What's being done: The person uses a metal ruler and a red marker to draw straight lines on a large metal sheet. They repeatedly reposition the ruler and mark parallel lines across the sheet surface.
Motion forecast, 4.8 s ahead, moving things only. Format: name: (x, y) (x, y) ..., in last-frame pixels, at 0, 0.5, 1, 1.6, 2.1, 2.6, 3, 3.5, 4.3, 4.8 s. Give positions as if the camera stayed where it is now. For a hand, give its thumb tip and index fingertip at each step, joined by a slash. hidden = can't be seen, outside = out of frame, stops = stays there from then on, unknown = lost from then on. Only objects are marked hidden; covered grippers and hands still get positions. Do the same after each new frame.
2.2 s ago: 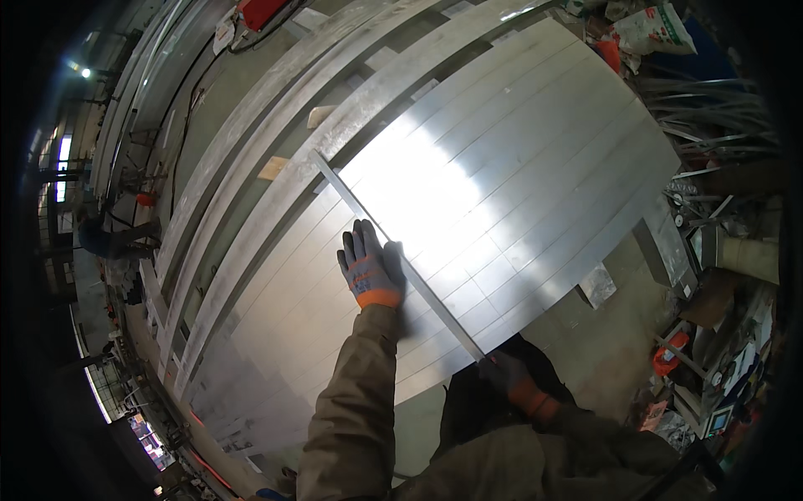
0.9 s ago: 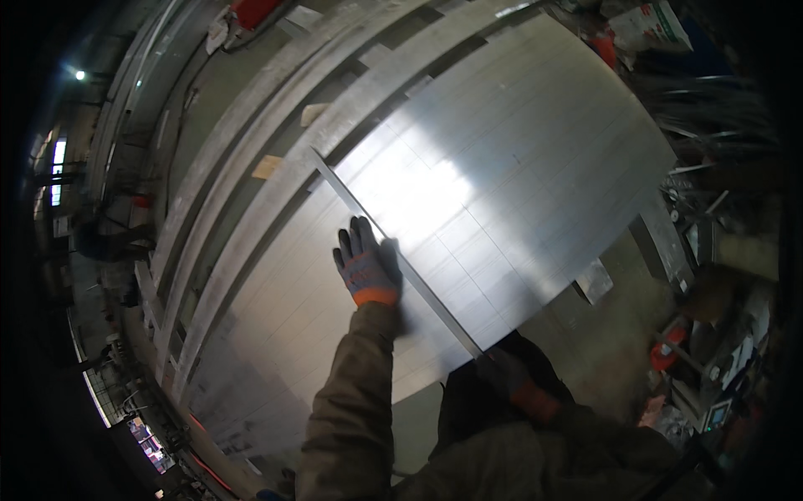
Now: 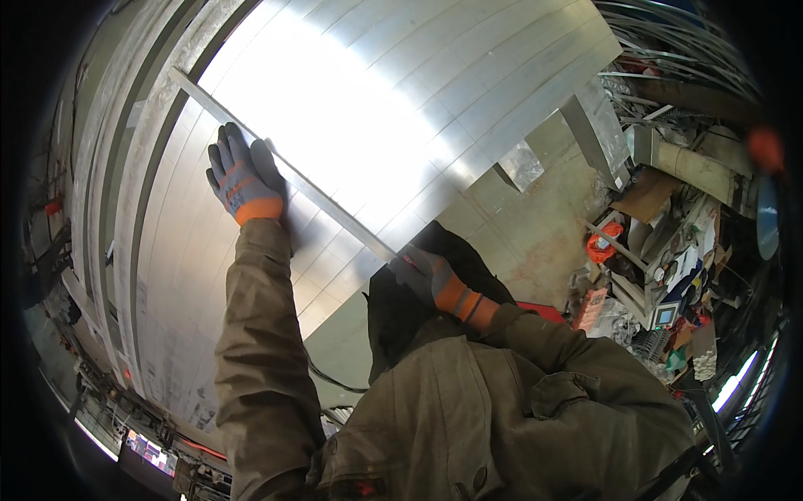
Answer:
long metal ruler: (275, 162) (276, 161) (278, 161) (284, 154) (283, 150) (287, 151) (295, 161) (288, 158) (285, 159) (281, 159)
red marker pencil: (409, 261) (408, 260) (409, 260) (353, 116) (236, 98) (257, 115) (360, 200) (436, 258) hidden hidden
left hand: (259, 146)/(231, 123) (257, 143)/(230, 124) (262, 143)/(232, 124) (276, 144)/(246, 126) (282, 146)/(253, 129) (283, 145)/(253, 125) (274, 141)/(244, 121) (263, 141)/(240, 122) stops
right hand: (393, 265)/(399, 272) (392, 265)/(397, 271) (394, 266)/(401, 268) (334, 129)/(317, 120) (231, 106)/(230, 90) (250, 120)/(249, 108) (365, 206)/(347, 187) (440, 263)/(427, 246) (424, 258)/(424, 250) (408, 251)/(397, 254)

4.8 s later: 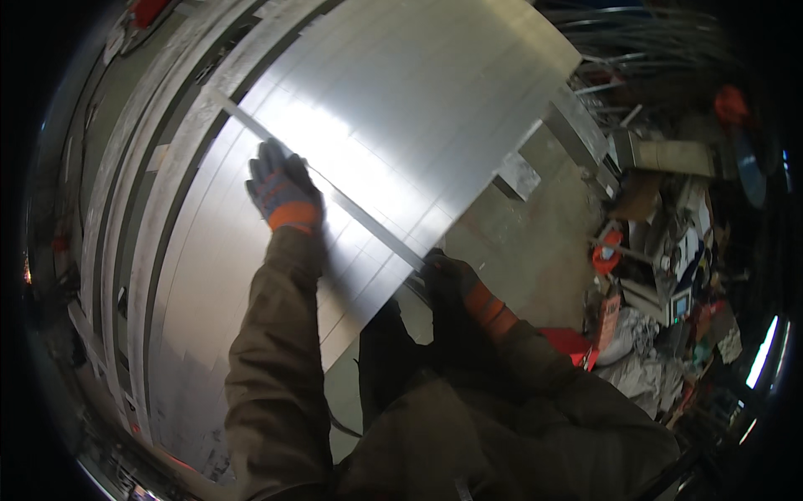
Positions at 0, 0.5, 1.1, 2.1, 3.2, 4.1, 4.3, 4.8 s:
long metal ruler: (312, 179) (291, 210) (293, 211) (287, 205) (288, 204) (288, 204) (291, 210) (294, 213)
left hand: (297, 161)/(272, 140) (267, 189)/(242, 175) (270, 192)/(249, 176) (280, 198)/(257, 182) (281, 202)/(258, 182) (279, 203)/(257, 184) (278, 200)/(255, 180) (273, 201)/(251, 179)
right hand: (433, 265)/(422, 270) (400, 291)/(402, 290) (401, 291)/(406, 288) (411, 301)/(415, 305) (414, 300)/(414, 307) (416, 297)/(412, 306) (413, 309)/(411, 308) (404, 300)/(408, 308)

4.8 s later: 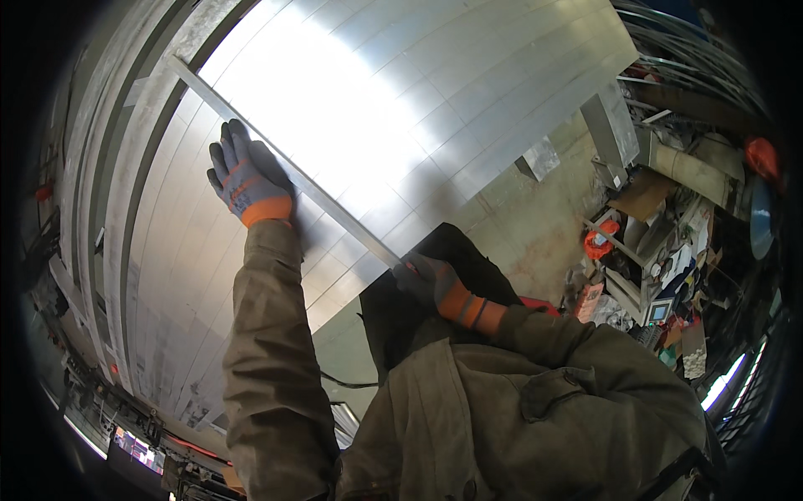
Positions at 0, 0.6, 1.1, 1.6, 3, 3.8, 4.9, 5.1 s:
red marker pencil: (412, 267) (410, 268) (410, 268) (408, 266) (244, 96) (363, 199) (346, 109) (345, 110)
left hand: (260, 148)/(236, 121) (263, 153)/(234, 121) (257, 148)/(235, 121) (279, 174)/(230, 123) (303, 184)/(249, 123) (299, 178)/(246, 118) (299, 184)/(245, 123) (300, 186)/(246, 124)
right hand: (397, 269)/(400, 277) (396, 272)/(397, 276) (395, 271)/(399, 277) (394, 273)/(398, 275) (239, 101)/(234, 89) (364, 204)/(351, 189) (321, 107)/(316, 98) (321, 108)/(316, 99)

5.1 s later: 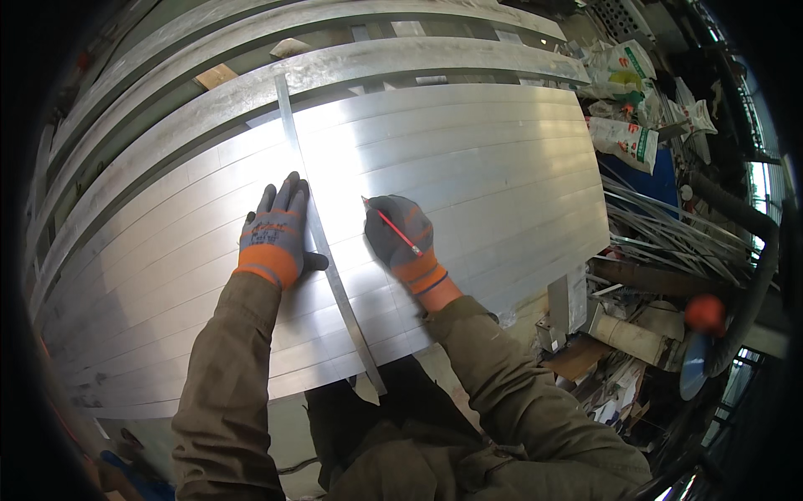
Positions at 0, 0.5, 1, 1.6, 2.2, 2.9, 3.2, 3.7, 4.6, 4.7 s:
long metal ruler: (319, 239) (318, 240) (318, 241) (318, 242) (317, 243) (312, 245) (304, 251) (290, 245) stops
red marker pencil: (391, 225) (390, 225) (391, 227) (393, 227) (412, 251) (387, 392) (377, 394) (361, 387) (347, 386) (347, 387)
right hand: (374, 213)/(374, 204) (369, 214)/(370, 203) (370, 212)/(371, 209) (372, 215)/(373, 211) (385, 228)/(383, 218) (367, 385)/(367, 374) (360, 380)/(358, 371) (341, 378)/(342, 366) (331, 372)/(333, 363) (331, 371)/(333, 362)

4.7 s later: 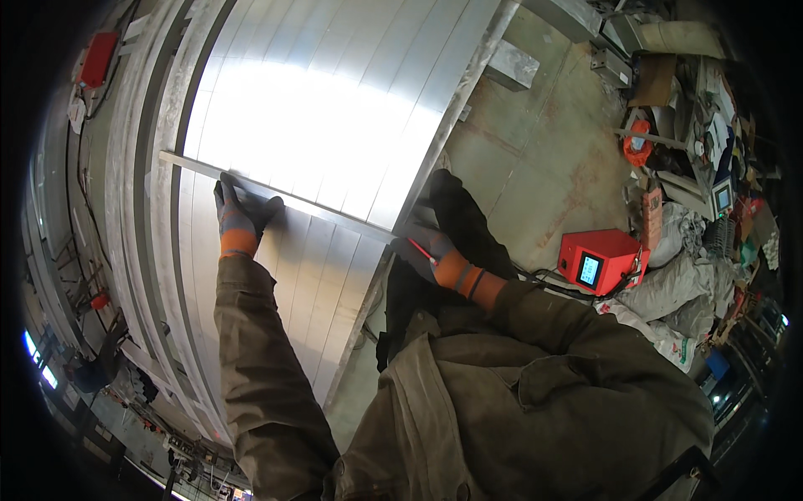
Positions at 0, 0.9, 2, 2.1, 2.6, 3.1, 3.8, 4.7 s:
red marker pencil: (422, 252) (420, 247) (426, 249) (426, 248) (427, 247) (420, 254) (421, 257) (462, 245)
left hand: (276, 202)/(224, 172) (276, 205)/(229, 172) (289, 204)/(238, 178) (289, 205)/(237, 177) (289, 205)/(239, 177) (283, 204)/(230, 179) (278, 210)/(221, 185) (301, 213)/(230, 184)
right hand: (396, 250)/(393, 241) (396, 245)/(393, 235) (401, 248)/(397, 241) (401, 247)/(397, 242) (402, 247)/(399, 241) (400, 253)/(396, 243) (396, 253)/(395, 244) (429, 228)/(423, 214)

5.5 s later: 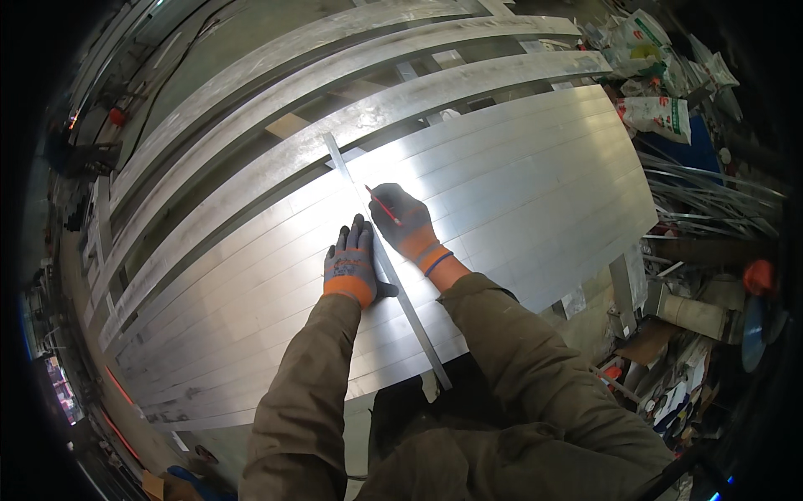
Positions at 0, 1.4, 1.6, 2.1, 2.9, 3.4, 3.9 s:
long metal ruler: (381, 257) (388, 267) (385, 266) (386, 264) (348, 275) stops
red marker pencil: (383, 205) (462, 358) (485, 363) (452, 363) (416, 377) stops
left hand: (392, 293)/(366, 223) (389, 284)/(364, 216) (387, 282)/(364, 216) (389, 278)/(365, 209) (347, 288)/(324, 225) stops
right hand: (372, 204)/(375, 194) (456, 361)/(452, 352) (472, 368)/(471, 358) (438, 371)/(434, 371) (405, 380)/(404, 378) stops

